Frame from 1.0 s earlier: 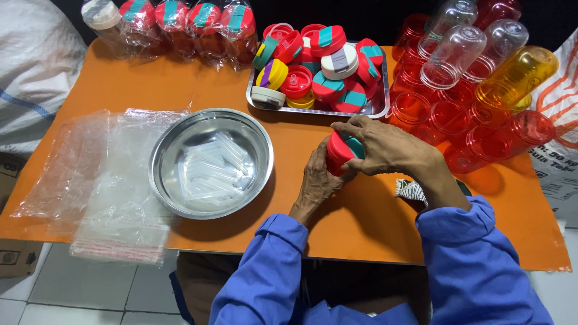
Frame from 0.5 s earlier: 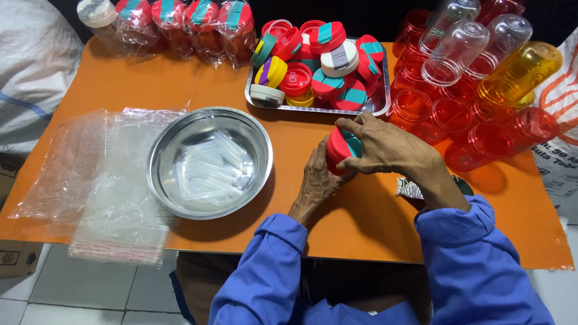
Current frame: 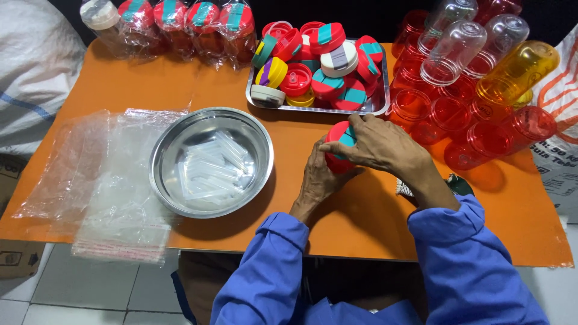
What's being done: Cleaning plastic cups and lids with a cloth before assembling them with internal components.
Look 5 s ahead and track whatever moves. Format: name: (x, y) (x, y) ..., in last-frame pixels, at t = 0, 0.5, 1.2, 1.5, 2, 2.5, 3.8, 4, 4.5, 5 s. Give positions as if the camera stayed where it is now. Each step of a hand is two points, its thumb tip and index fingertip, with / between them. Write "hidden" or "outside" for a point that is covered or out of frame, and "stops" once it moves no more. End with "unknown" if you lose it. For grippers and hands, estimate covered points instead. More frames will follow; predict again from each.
right hand: (326, 147)/(351, 126) (335, 163)/(335, 124) (338, 162)/(333, 119) (342, 162)/(330, 122) (339, 161)/(335, 119) (337, 158)/(338, 120) (329, 162)/(342, 117) (338, 160)/(335, 120) (335, 160)/(338, 121) (346, 170)/(347, 105)

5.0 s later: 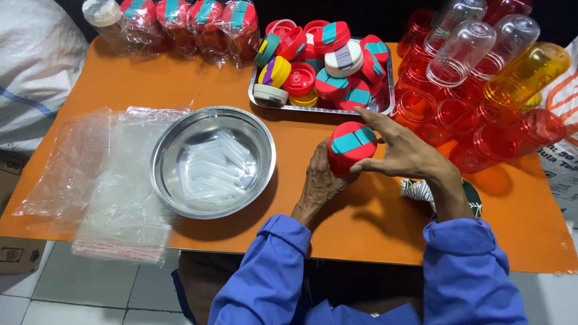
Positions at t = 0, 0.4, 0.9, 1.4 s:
red lid with teal stripe: (352, 142) (353, 144) (350, 136) (343, 123)
red translucent plastic cup: (341, 165) (341, 166) (342, 160) (339, 149)
left hand: (358, 165)/(337, 137) (362, 169)/(336, 139) (361, 167)/(333, 135) (358, 158)/(328, 129)
right hand: (350, 173)/(352, 107) (345, 171)/(358, 116) (358, 145)/(357, 112) (392, 115)/(356, 103)

